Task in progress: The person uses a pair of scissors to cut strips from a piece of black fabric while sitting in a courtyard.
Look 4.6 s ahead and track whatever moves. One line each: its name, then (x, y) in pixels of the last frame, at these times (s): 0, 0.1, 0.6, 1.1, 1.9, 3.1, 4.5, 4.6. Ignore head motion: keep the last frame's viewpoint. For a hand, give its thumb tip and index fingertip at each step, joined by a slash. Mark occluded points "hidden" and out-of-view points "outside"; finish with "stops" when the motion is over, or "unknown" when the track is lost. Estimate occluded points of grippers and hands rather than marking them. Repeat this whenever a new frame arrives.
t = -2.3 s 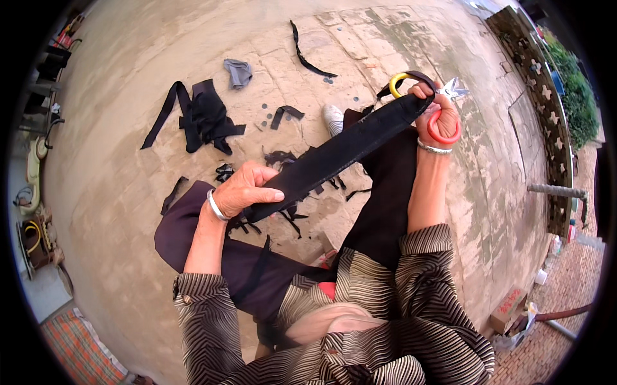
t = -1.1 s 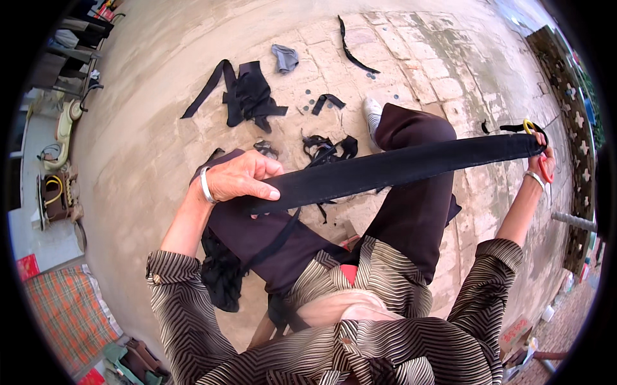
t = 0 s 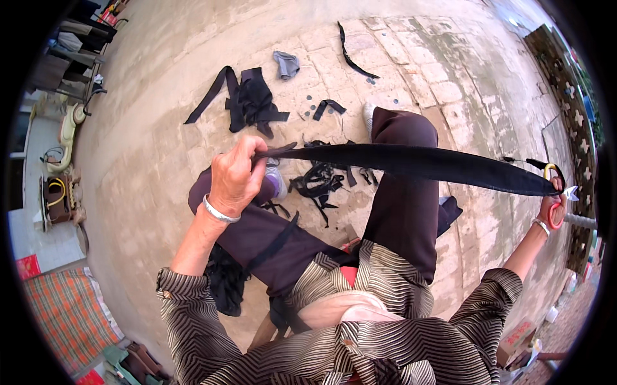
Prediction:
scissors with red and yellow handles: (559, 197) (557, 202) (551, 212) (530, 185) (347, 111) (382, 72) (356, 55) (353, 56)
long wide black fabric strip: (410, 161) (408, 168) (388, 187) (368, 183) (310, 154) (254, 94) (311, 106) (312, 107)
left hand: (256, 161)/(258, 149) (248, 163)/(251, 152) (254, 173)/(252, 175) (266, 167)/(256, 169) (290, 136)/(277, 128) (237, 74)/(242, 72) (301, 104)/(308, 114) (302, 104)/(310, 115)
right hand: (560, 195)/(562, 184) (559, 202)/(562, 190) (553, 210)/(555, 198) (523, 196)/(526, 172) (325, 158)/(321, 121) (334, 85)/(340, 52) (336, 73)/(336, 55) (333, 76)/(332, 56)

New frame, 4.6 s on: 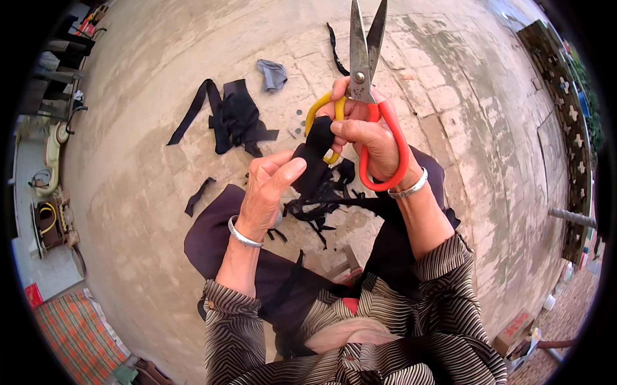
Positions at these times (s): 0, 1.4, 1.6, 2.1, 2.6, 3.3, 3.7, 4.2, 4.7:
scissors with red and yellow handles: (361, 98) (343, 112) (348, 105) (344, 131) (322, 186) (332, 181) (337, 168) (335, 153) (331, 153)
long wide black fabric strip: (310, 166) (297, 171) (300, 168) (287, 168) (281, 148) (278, 143) (296, 166) stops
left hand: (298, 161)/(307, 169) (282, 160)/(284, 161) (286, 156)/(288, 158) (250, 142)/(253, 139) (247, 140)/(249, 148) (243, 138)/(246, 139) (254, 139)/(251, 142) (259, 142)/(252, 144) (256, 139)/(256, 138)
right hand: (337, 127)/(333, 96) (325, 144)/(322, 117) (328, 135)/(327, 111) (327, 149)/(340, 125) (321, 202)/(320, 179) (340, 195)/(338, 178) (342, 179)/(344, 162) (339, 176)/(344, 149) (337, 179)/(341, 149)

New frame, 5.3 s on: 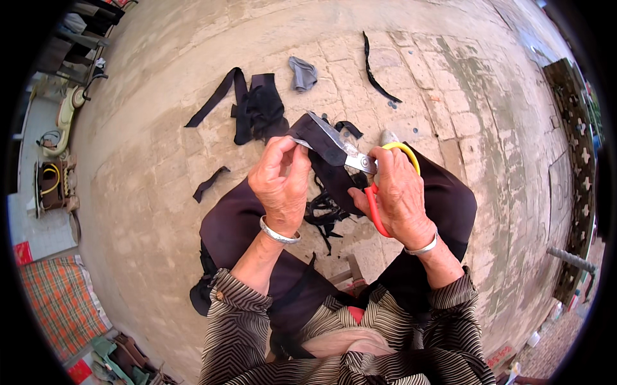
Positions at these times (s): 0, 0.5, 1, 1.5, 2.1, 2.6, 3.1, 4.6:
left hand: (301, 143)/(300, 144) (304, 146)/(304, 148) (310, 155)/(308, 154) (304, 149)/(301, 153) (304, 147)/(302, 145) (298, 146)/(305, 141) (299, 143)/(301, 146) (334, 160)/(333, 158)
right hand: (360, 193)/(374, 156) (359, 190)/(373, 156) (356, 194)/(371, 159) (352, 193)/(372, 159) (346, 200)/(369, 163) (353, 193)/(371, 160) (352, 190)/(373, 161) (346, 168)/(361, 143)

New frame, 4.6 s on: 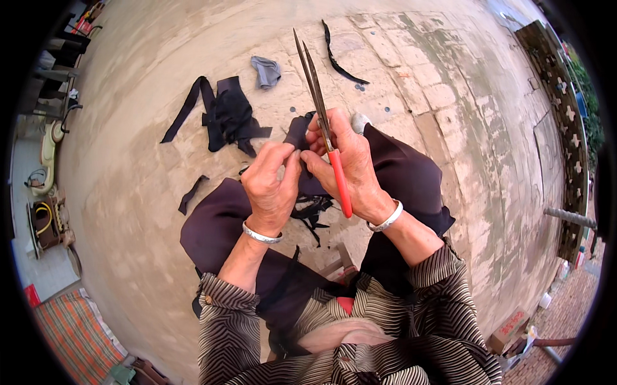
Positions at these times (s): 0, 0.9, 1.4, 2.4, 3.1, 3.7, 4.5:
scissors with red and yellow handles: (328, 140) (331, 133) (333, 126) (354, 117) (325, 158) (319, 151) (317, 150)
long wide black fabric strip: (307, 168) (304, 161) (302, 178) (301, 178) (265, 162) (279, 163) (287, 168)
left hand: (292, 151)/(290, 149) (304, 168)/(296, 171) (295, 155)/(305, 162) (297, 164)/(300, 165) (241, 140)/(241, 141) (265, 145)/(265, 143) (278, 152)/(276, 154)
right hand: (305, 157)/(316, 129) (330, 144)/(322, 127) (328, 147)/(317, 127) (335, 134)/(334, 110) (325, 177)/(339, 160) (320, 181)/(329, 150) (315, 182)/(326, 148)

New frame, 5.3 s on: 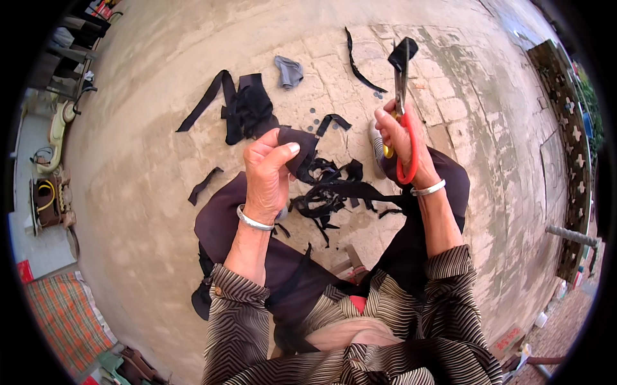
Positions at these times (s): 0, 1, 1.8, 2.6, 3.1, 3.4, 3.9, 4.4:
scissors with red and yellow handles: (401, 111) (387, 115) (543, 106) hidden hidden hidden (565, 187) (546, 176)
long wide black fabric strip: (303, 159) (330, 162) (438, 159) (533, 77) (511, 98) (500, 118) (400, 211) (381, 227)
small black fabric offcut: (402, 53) hidden hidden (387, 121) stops
left hand: (294, 145)/(302, 135) (331, 157)/(338, 163) (365, 237)/(372, 232) (244, 86)/(255, 76) (216, 84)/(225, 74) (162, 112)/(176, 101) (262, 248)/(257, 250) (278, 253)/(289, 242)
right hand: (370, 110)/(384, 109) (361, 131)/(363, 113) (519, 87)/(529, 79) unknown

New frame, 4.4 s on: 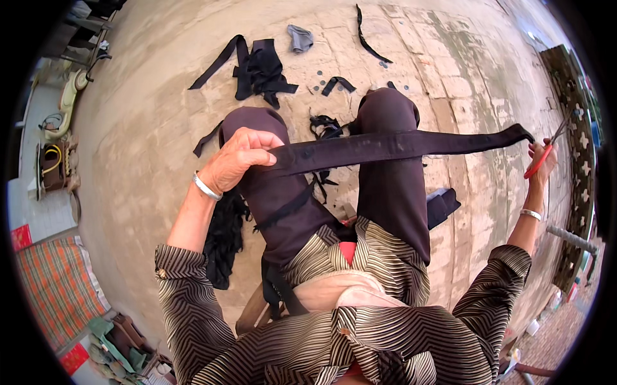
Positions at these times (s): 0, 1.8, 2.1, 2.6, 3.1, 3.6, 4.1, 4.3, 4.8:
scissors with red and yellow handles: (548, 149) (357, 213) (357, 213) (360, 204) (360, 207) (390, 166) (313, 125) (314, 124) (313, 130)
long wide black fabric strip: (376, 147) (347, 155) (346, 154) (345, 154) (351, 158) (339, 149) (333, 158) (331, 162) (383, 149)
left hand: (273, 162)/(286, 158) (266, 176)/(269, 175) (267, 174)/(267, 173) (266, 175)/(265, 174) (258, 156)/(254, 149) (294, 161)/(288, 153) (307, 159)/(288, 153) (305, 157)/(291, 153) (297, 152)/(291, 150)
right hand: (538, 141)/(543, 137) (357, 226)/(365, 208) (358, 227)/(366, 208) (356, 217)/(368, 199) (366, 222)/(371, 205) (371, 177)/(375, 160) (322, 150)/(311, 131) (324, 151)/(312, 134) (322, 149)/(307, 132)

